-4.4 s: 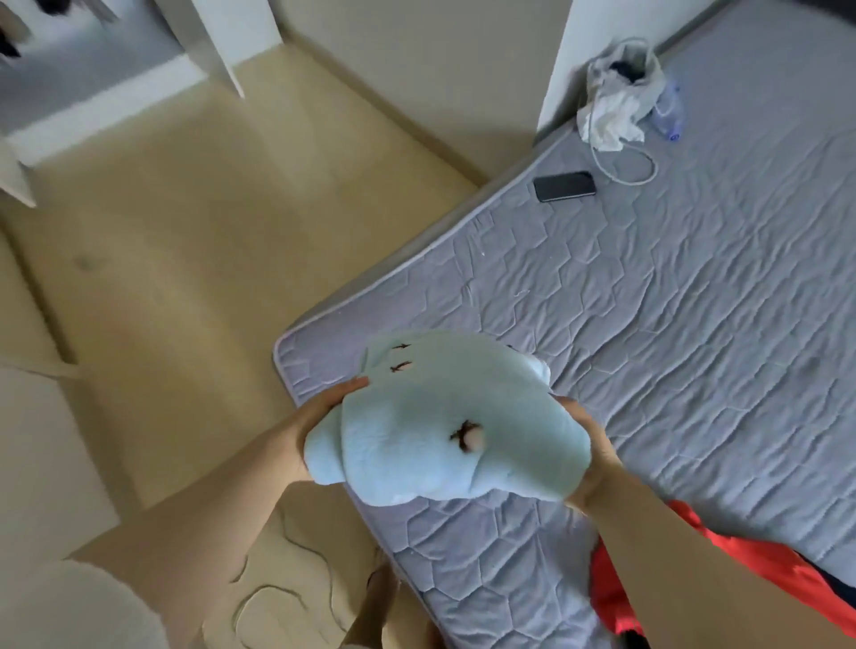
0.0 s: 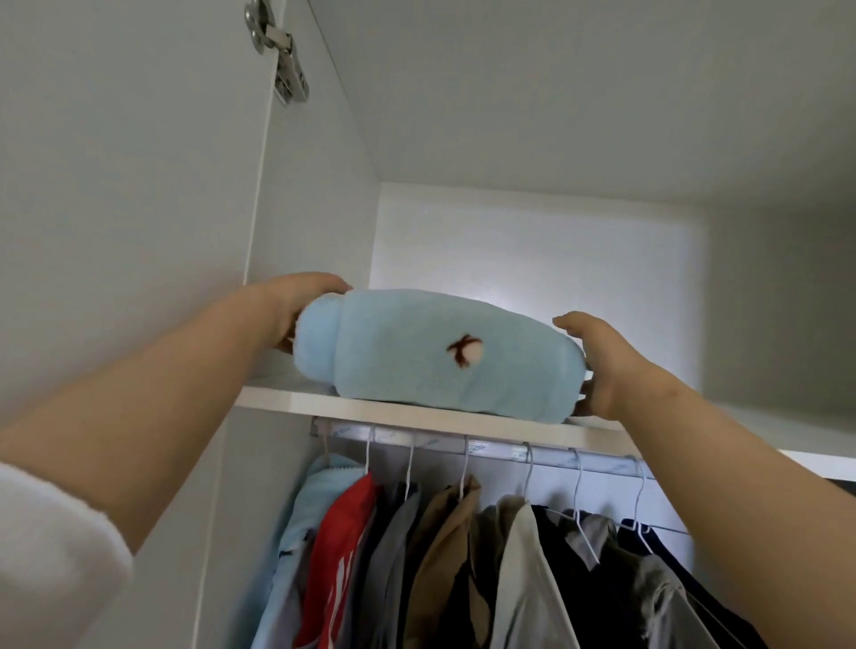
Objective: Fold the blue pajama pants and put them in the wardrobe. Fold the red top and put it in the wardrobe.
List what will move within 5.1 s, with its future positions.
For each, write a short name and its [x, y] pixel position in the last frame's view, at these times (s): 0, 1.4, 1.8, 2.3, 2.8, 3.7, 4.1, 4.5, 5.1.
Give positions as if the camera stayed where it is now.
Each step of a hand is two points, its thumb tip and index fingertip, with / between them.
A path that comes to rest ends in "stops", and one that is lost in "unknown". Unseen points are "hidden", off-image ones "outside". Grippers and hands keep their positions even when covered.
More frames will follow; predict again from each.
folded light blue pajama pants: [441, 355] [377, 349] [373, 340] [373, 340] hidden hidden hidden hidden hidden
left hand: [351, 296]/[349, 314] [382, 383]/[389, 313] [405, 481]/[398, 420] outside unknown
right hand: [548, 328]/[549, 342] [450, 337]/[463, 321] [472, 429]/[477, 371] outside unknown

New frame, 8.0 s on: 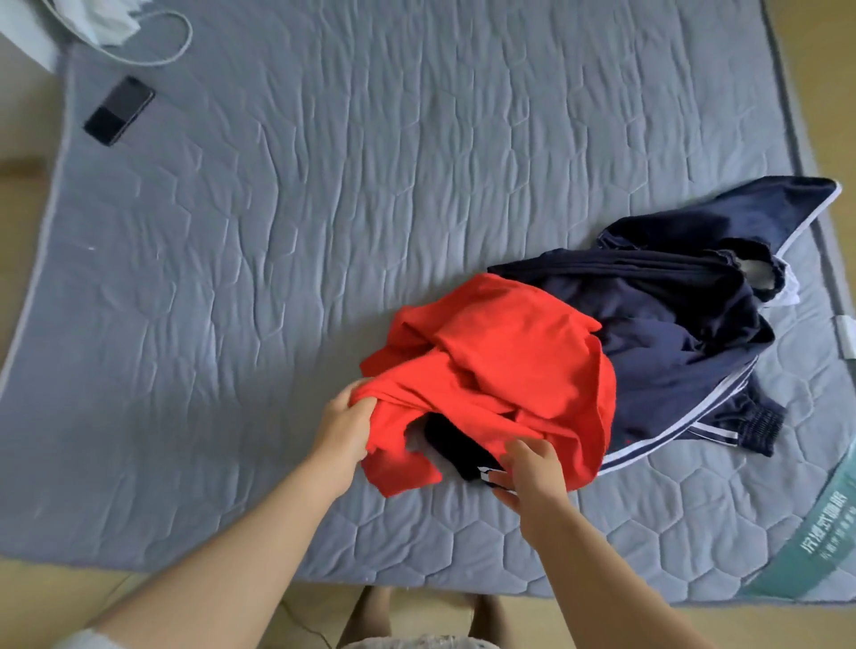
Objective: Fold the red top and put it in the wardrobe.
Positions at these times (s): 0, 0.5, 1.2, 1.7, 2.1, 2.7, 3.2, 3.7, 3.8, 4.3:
red polo shirt: [492, 375] [450, 369] [441, 361] [434, 406] [351, 396] [331, 373] [360, 375] [315, 327] [299, 287] [226, 264]
left hand: [369, 389]/[377, 371] [404, 408]/[396, 377] [374, 411]/[384, 408] [364, 431]/[367, 408] [193, 390]/[193, 367] unknown
right hand: [507, 443]/[501, 439] [487, 444]/[508, 435] [444, 413]/[442, 424] [463, 427]/[461, 423] [347, 453]/[348, 444] [178, 383]/[128, 402] outside/[149, 446] [442, 463]/[384, 537] [480, 468]/[432, 539] [587, 443]/[503, 364]

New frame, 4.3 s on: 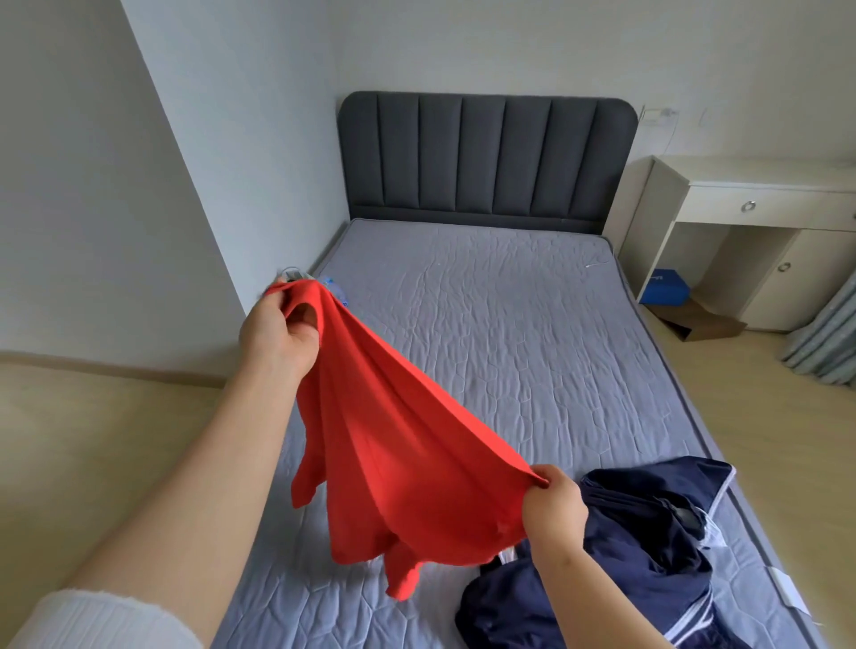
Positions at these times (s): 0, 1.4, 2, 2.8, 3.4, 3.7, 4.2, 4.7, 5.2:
red polo shirt: [401, 448] [369, 355] [369, 449] [372, 547] [372, 547] [392, 535] [374, 521] [371, 532] [371, 532]
left hand: [296, 281]/[289, 274] [245, 225]/[246, 211] [213, 421]/[219, 405] [241, 610]/[234, 621] [280, 521]/[280, 522] [322, 481]/[299, 475] [254, 484]/[259, 485] [253, 496]/[242, 498] [402, 513]/[388, 480]
right hand: [544, 496]/[522, 472] [463, 249]/[459, 247] [471, 441]/[457, 424] [427, 620]/[428, 616] [352, 558]/[357, 558] [338, 523]/[358, 513] [333, 530]/[361, 518] [341, 531]/[363, 519] [455, 495]/[469, 493]

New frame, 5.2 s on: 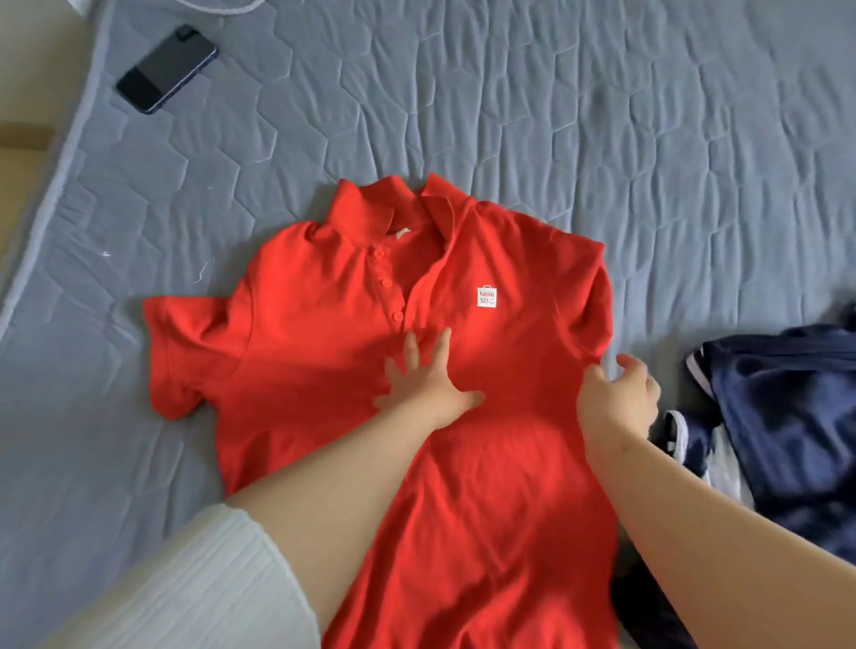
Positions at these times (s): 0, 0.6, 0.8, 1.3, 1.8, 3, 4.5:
red polo shirt: [428, 448] [436, 425] [439, 422] [437, 427] [426, 436] [438, 426] [426, 425]
left hand: [481, 394]/[442, 326] [497, 419]/[450, 334] [497, 419]/[453, 334] [495, 417]/[450, 334] [502, 405]/[506, 342] [230, 371]/[218, 425] [263, 274]/[237, 264]
right hand: [603, 364]/[622, 353] [562, 307]/[562, 318] [560, 303]/[556, 298] [651, 288]/[650, 317] [603, 359]/[607, 380] [350, 398]/[382, 361] [348, 428]/[388, 376]

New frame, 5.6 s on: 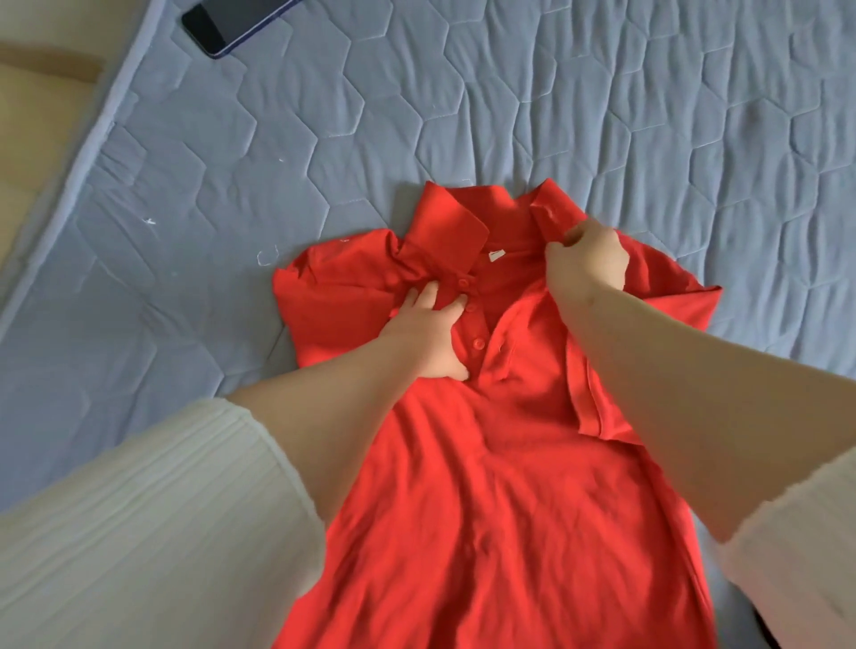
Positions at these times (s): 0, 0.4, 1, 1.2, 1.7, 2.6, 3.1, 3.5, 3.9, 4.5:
red polo shirt: [495, 455] [481, 454] [483, 503] [497, 516] [519, 528] [462, 509] [386, 483] [380, 494] [372, 506] [355, 553]
left hand: [466, 373]/[462, 286] [460, 366]/[458, 282] [609, 378]/[652, 362] [648, 407]/[668, 373] [668, 385]/[686, 377] [536, 341]/[582, 309] [307, 332]/[304, 277] [306, 419]/[318, 363] [291, 647]/[321, 565] outside
right hand: [562, 241]/[562, 231] [499, 296]/[499, 250] [646, 526]/[678, 493] [665, 559]/[669, 525] [664, 584]/[713, 609] [543, 613]/[548, 511] [268, 624]/[306, 510] [278, 646]/[336, 550] outside outside

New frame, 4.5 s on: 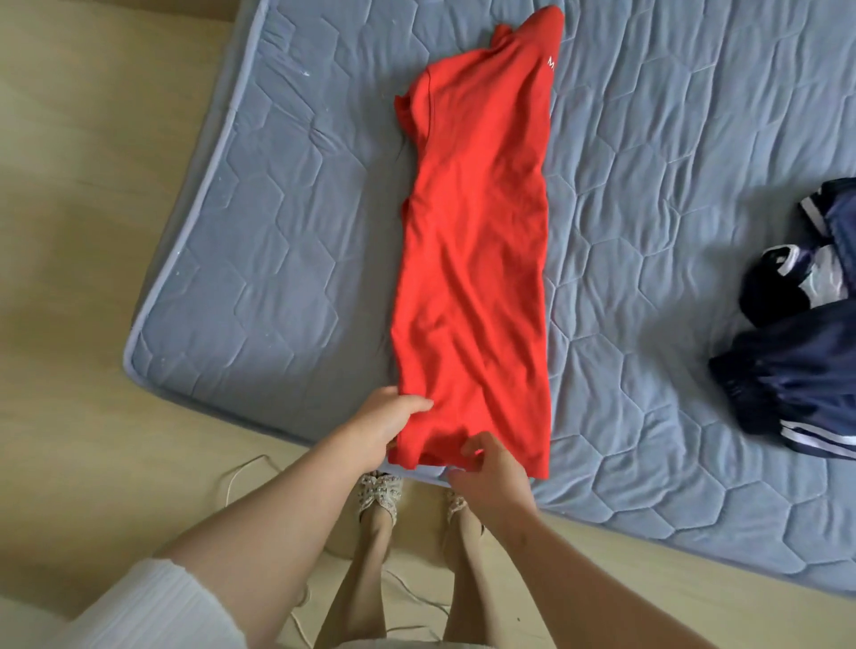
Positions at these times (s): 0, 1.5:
left hand: [432, 407]/[433, 401] [466, 396]/[459, 401]
right hand: [450, 471]/[452, 453] [536, 444]/[524, 449]

